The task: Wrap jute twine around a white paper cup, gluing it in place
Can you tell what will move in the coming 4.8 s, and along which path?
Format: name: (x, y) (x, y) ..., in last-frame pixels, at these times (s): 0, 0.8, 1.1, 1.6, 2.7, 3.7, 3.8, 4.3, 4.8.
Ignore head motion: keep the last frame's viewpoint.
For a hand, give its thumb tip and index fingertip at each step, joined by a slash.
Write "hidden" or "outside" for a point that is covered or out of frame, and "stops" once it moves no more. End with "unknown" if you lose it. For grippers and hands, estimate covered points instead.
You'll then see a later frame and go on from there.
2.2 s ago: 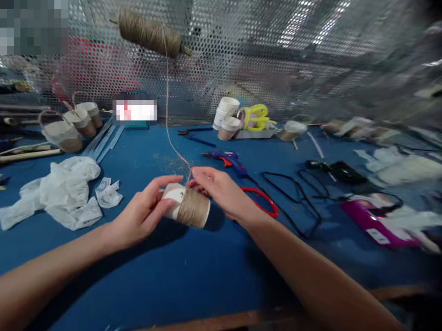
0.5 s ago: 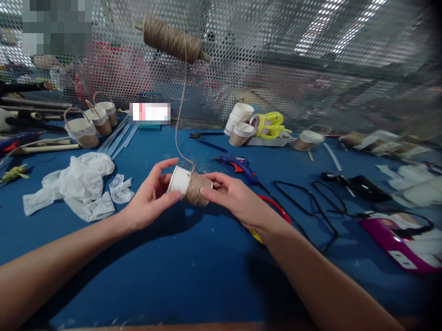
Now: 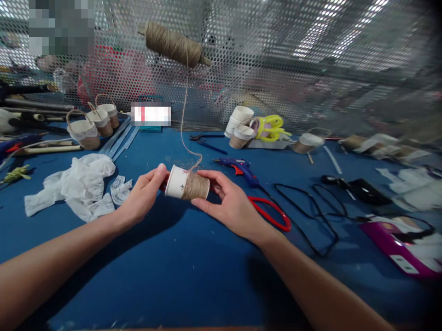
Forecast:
twine-wrapped white paper cup: (188, 185) (196, 210) (197, 212) (199, 226) (189, 216) (184, 201) stops
blue hot glue gun: (240, 168) (240, 168) (240, 168) (240, 168) (240, 168) (255, 177) (248, 187) (233, 210) (234, 213)
jute twine strand: (187, 150) (197, 153) (203, 149) (194, 135) (183, 161) (182, 159) stops
left hand: (164, 165)/(174, 184) (191, 205)/(195, 207) (192, 217)/(197, 210) (196, 218)/(199, 222) (191, 196)/(190, 209) (183, 186)/(183, 198) (183, 186)/(183, 199) (185, 186)/(189, 195) (184, 187)/(187, 198)
right hand: (193, 200)/(196, 174) (206, 174)/(205, 181) (215, 164)/(219, 167) (196, 139)/(194, 141) (195, 195)/(176, 196) (237, 185)/(237, 189) (231, 200)/(228, 202) (230, 223)/(218, 227) (223, 219)/(223, 228)

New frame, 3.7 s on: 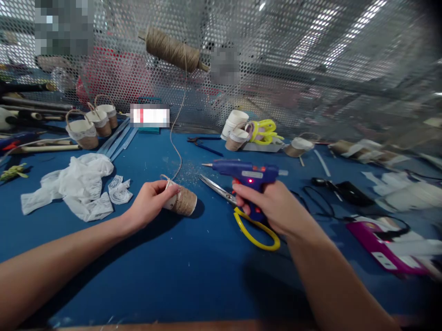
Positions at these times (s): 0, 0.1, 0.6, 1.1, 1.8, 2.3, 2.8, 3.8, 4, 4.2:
blue hot glue gun: (249, 177) (242, 187) (228, 207) (228, 209) (227, 212) (230, 205) (230, 204) (230, 209) (230, 212) (230, 207)
right hand: (232, 185)/(232, 189) (226, 199)/(223, 201) (224, 220)/(214, 225) (218, 216)/(218, 225) (217, 222)/(223, 228) (230, 217)/(215, 219) (224, 215)/(221, 225) (220, 218)/(230, 230) (221, 221)/(231, 232) (222, 216)/(227, 228)

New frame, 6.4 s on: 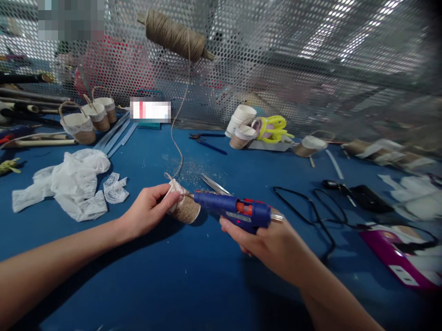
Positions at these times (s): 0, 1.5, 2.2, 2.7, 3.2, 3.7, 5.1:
blue hot glue gun: (235, 210) (235, 211) (236, 213) (235, 215) (235, 208) (233, 221) (236, 210)
right hand: (225, 222)/(228, 236) (224, 224)/(226, 236) (223, 224)/(231, 237) (222, 227)/(232, 240) (224, 222)/(226, 232) (221, 233)/(229, 242) (227, 220)/(228, 233)

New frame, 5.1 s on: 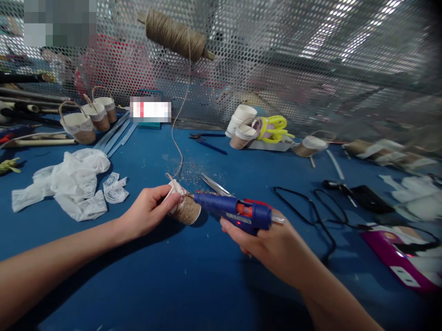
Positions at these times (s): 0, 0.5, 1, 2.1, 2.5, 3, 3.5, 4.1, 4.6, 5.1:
twine-wrapped white paper cup: (184, 205) (184, 206) (184, 205) (184, 205) (184, 205) (184, 206) (185, 209) (191, 220) stops
blue hot glue gun: (236, 211) (235, 209) (236, 208) (240, 212) (239, 215) (245, 165) (234, 173) stops
jute twine strand: (180, 154) (181, 155) (181, 155) (181, 155) (180, 155) (179, 155) (177, 156) (192, 171) (192, 175) (188, 171)
left hand: (179, 195)/(175, 208) (179, 195)/(174, 209) (180, 195)/(177, 209) (180, 196)/(176, 209) (180, 195)/(177, 209) (180, 196)/(171, 210) (183, 206)/(169, 219) (188, 202)/(178, 218) stops
right hand: (227, 220)/(228, 233) (230, 226)/(221, 232) (227, 223)/(229, 234) (227, 222)/(238, 236) (223, 225)/(236, 236) (238, 166)/(238, 176) (191, 174)/(192, 189) (199, 189)/(199, 194) (204, 194)/(210, 205) (202, 188)/(205, 196)

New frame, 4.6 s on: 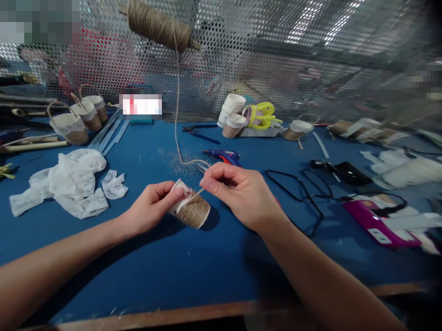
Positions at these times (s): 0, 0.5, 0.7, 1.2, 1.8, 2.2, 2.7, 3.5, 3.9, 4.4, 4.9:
twine-wrapped white paper cup: (190, 206) (191, 207) (192, 208) (193, 208) (195, 210) (194, 209) (192, 207) (192, 206) (194, 207) (194, 208) (182, 193)
jute twine strand: (188, 163) (184, 161) (184, 161) (184, 162) (184, 163) (184, 164) (186, 161) (187, 159) (186, 160) (184, 163) (175, 157)
left hand: (187, 189)/(181, 206) (185, 190)/(179, 206) (185, 192)/(182, 206) (185, 193)/(181, 207) (185, 200)/(179, 214) (183, 202)/(177, 217) (182, 196)/(178, 210) (184, 193)/(180, 209) (184, 194)/(180, 210) (185, 197)/(180, 213) (177, 176)/(179, 187)
right hand: (201, 179)/(207, 188) (198, 175)/(202, 183) (196, 175)/(201, 184) (194, 177)/(198, 186) (194, 178)/(198, 186) (192, 179)/(197, 190) (198, 174)/(201, 182) (201, 172)/(204, 179) (200, 172)/(203, 182) (193, 177)/(197, 186) (198, 165)/(192, 179)

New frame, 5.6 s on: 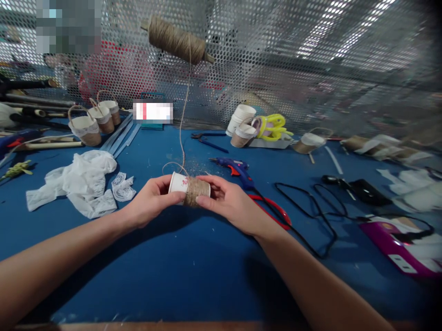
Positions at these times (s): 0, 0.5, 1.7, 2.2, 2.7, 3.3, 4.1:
left hand: (188, 195)/(190, 187) (187, 194)/(190, 189) (188, 196)/(191, 189) (187, 197)/(192, 190) (186, 201)/(193, 189) (188, 205)/(193, 193) (185, 202)/(186, 202)

